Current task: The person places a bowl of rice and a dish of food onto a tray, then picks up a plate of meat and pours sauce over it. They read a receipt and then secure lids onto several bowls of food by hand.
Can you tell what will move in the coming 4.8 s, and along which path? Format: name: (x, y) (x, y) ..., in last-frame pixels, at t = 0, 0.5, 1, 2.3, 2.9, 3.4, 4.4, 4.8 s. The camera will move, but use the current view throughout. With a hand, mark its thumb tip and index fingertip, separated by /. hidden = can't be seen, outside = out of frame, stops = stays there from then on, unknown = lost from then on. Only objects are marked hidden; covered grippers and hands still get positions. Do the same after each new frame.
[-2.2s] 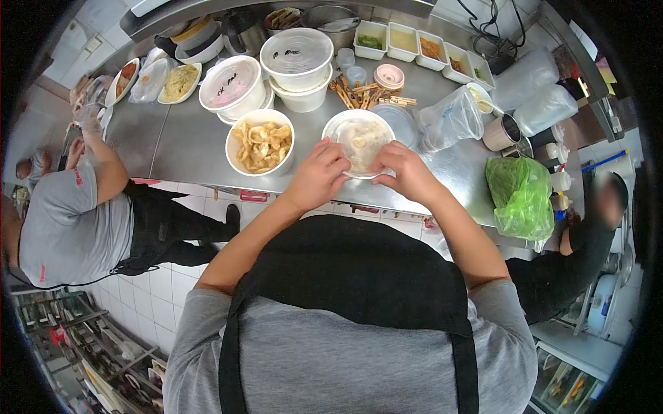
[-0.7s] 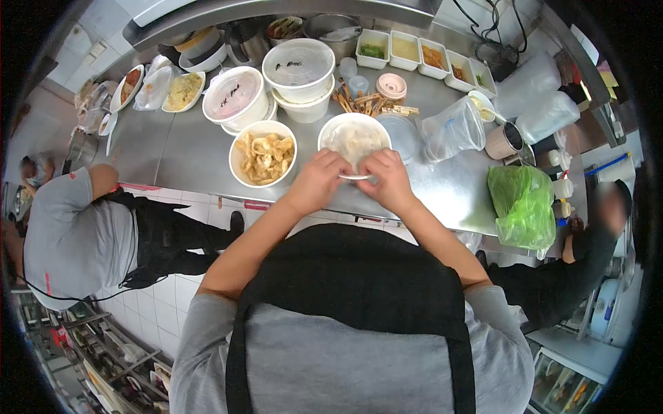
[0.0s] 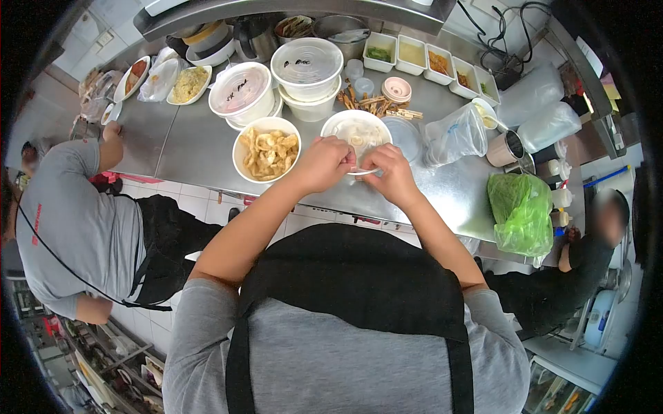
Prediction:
left hand: (350, 167)/(347, 164) (339, 172)/(346, 161) (344, 173)/(349, 162) (339, 167)/(346, 161) (346, 170)/(348, 164) (351, 163)/(351, 161) (337, 167)/(345, 159) (335, 167)/(343, 159)

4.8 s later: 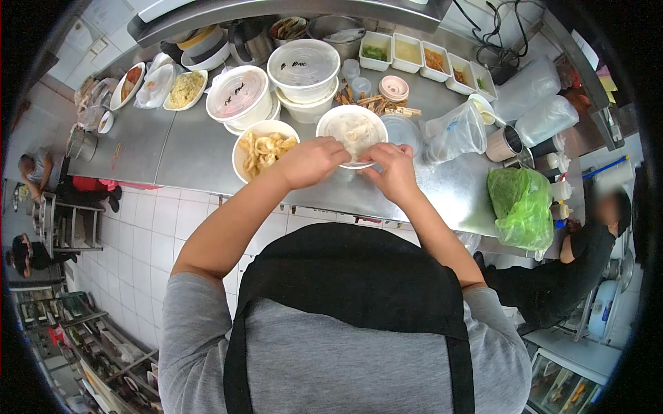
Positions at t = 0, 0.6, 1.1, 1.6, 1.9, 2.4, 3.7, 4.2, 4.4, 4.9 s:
white paper bowl of pale dumplings: (352, 138) (340, 137) (369, 186) (364, 193) stops
clear round plastic lid: (352, 137) (341, 135) (369, 186) (364, 194) (362, 195) (361, 199) (368, 193) (369, 197) (366, 196) (363, 197)
left hand: (336, 168)/(343, 160) (354, 162)/(368, 155) (358, 160)/(362, 147) (361, 167)/(349, 163) (359, 164)/(349, 164) (357, 168)/(356, 162) (353, 169)/(348, 153) (356, 162)/(357, 148) (355, 161)/(357, 151) (356, 166)/(357, 162)
right hand: (364, 170)/(367, 161) (373, 160)/(381, 155) (387, 161)/(384, 154) (380, 172)/(379, 161) (380, 174)/(376, 162) (383, 176)/(377, 164) (384, 167)/(380, 164) (384, 174)/(376, 156) (385, 178)/(377, 161) (375, 169)/(369, 163)

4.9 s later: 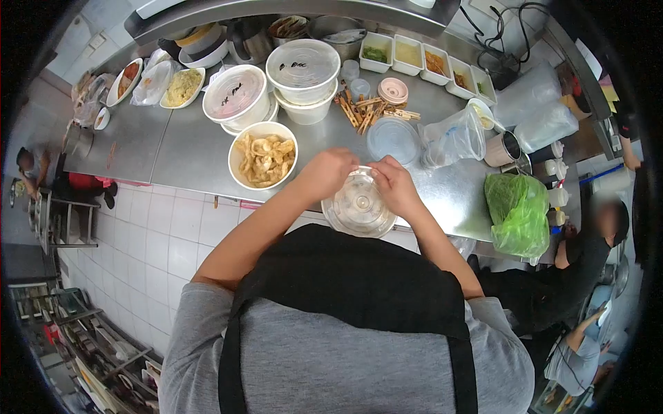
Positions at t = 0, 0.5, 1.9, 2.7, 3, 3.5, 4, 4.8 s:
white paper bowl of pale dumplings: (359, 200) (361, 199) (356, 197) (369, 200) (369, 200) (369, 200) (367, 194) (369, 174)
clear round plastic lid: (359, 202) (361, 202) (356, 196) (375, 192) (372, 193) (367, 193) (369, 190) (369, 172)
left hand: (354, 171)/(355, 166) (357, 173)/(357, 157) (349, 159)/(353, 151) (362, 159)/(364, 157) (366, 158)/(362, 151) (351, 165)/(354, 153) (353, 157)/(354, 152) (347, 145)/(350, 140)
right hand: (372, 174)/(366, 167) (379, 178)/(373, 164) (374, 168)/(375, 157) (390, 157)/(382, 158) (384, 163)/(384, 159) (393, 175)/(395, 164) (392, 165)/(392, 162) (396, 158)/(397, 146)

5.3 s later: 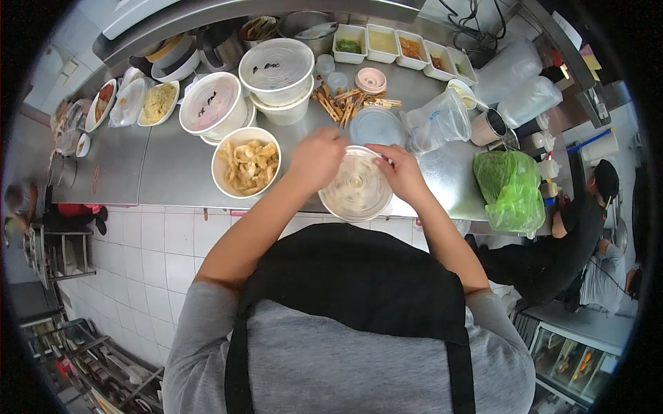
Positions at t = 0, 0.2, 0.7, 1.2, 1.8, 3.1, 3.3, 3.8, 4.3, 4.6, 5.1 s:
left hand: (340, 154)/(340, 146) (342, 153)/(345, 143) (349, 157)/(351, 152) (321, 167)/(322, 163) (326, 157)/(334, 148) (354, 150)/(356, 144) (347, 147)/(350, 140) (353, 142)/(355, 140) (348, 149)/(353, 145) (347, 153)/(353, 147) (347, 140)/(351, 136)
right hand: (378, 161)/(370, 146) (380, 154)/(376, 139) (376, 169)/(374, 155) (379, 175)/(381, 165) (381, 170)/(381, 162) (382, 160)/(378, 147) (384, 168)/(383, 158) (385, 165)/(383, 156) (379, 171)/(378, 158) (380, 174)/(377, 156) (377, 162)/(374, 146)

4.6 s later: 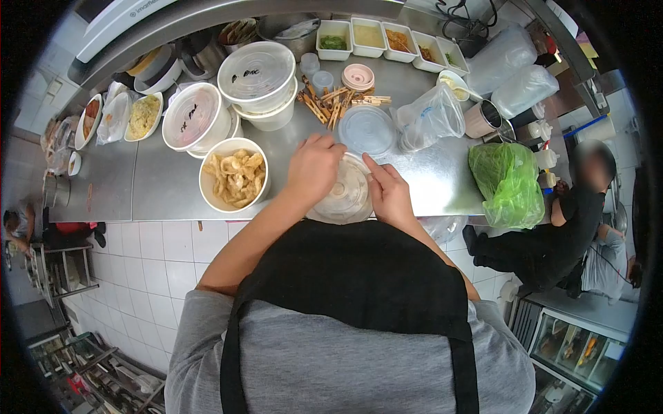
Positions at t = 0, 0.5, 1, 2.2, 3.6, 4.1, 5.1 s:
white paper bowl of pale dumplings: (341, 188) (339, 177) (341, 182) (350, 168) (348, 165) (350, 161) (346, 151)
clear round plastic lid: (341, 188) (339, 177) (341, 181) (349, 167) (348, 164) (350, 160) (345, 149)
left hand: (335, 158)/(341, 151) (335, 144)/(338, 140) (341, 145)/(348, 139) (341, 135)/(343, 128) (345, 131)/(347, 125) (335, 129)/(334, 125) (335, 135)/(345, 117)
right hand: (371, 178)/(367, 160) (368, 166)/(363, 149) (371, 162)/(363, 143) (370, 142)/(359, 129) (370, 141)/(359, 127) (376, 197)/(369, 188) (379, 146)/(377, 135)

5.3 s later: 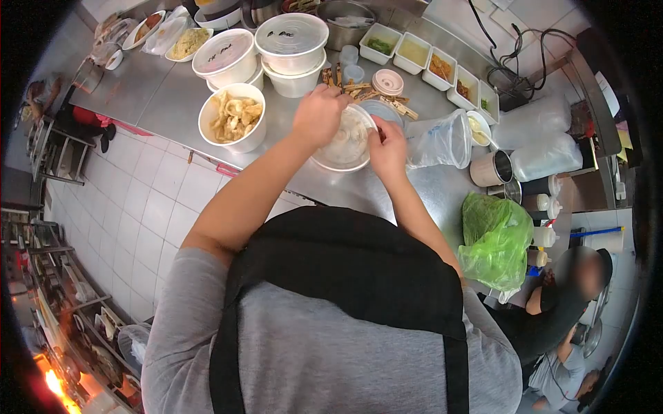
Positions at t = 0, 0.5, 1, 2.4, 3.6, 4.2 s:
white paper bowl of pale dumplings: (343, 139) (341, 139) (341, 144) (316, 112) stops
clear round plastic lid: (343, 137) (341, 137) (341, 142) (315, 111) stops
clear round plastic lid: (381, 117) (381, 117) (381, 117) (230, 110) (227, 130) (228, 131)
white paper bowl of fried wontons: (231, 115) (231, 115) (231, 115) (218, 133) (224, 131) (224, 132)
left hand: (339, 109)/(349, 101) (349, 107)/(349, 105) (345, 102)/(351, 90) (191, 135)/(188, 128) (199, 119)/(201, 110) (198, 111)/(202, 108)
right hand: (372, 131)/(372, 119) (372, 127)/(369, 120) (362, 114)/(362, 96) (246, 140)/(244, 132) (240, 104)/(234, 93) (238, 102)/(232, 96)

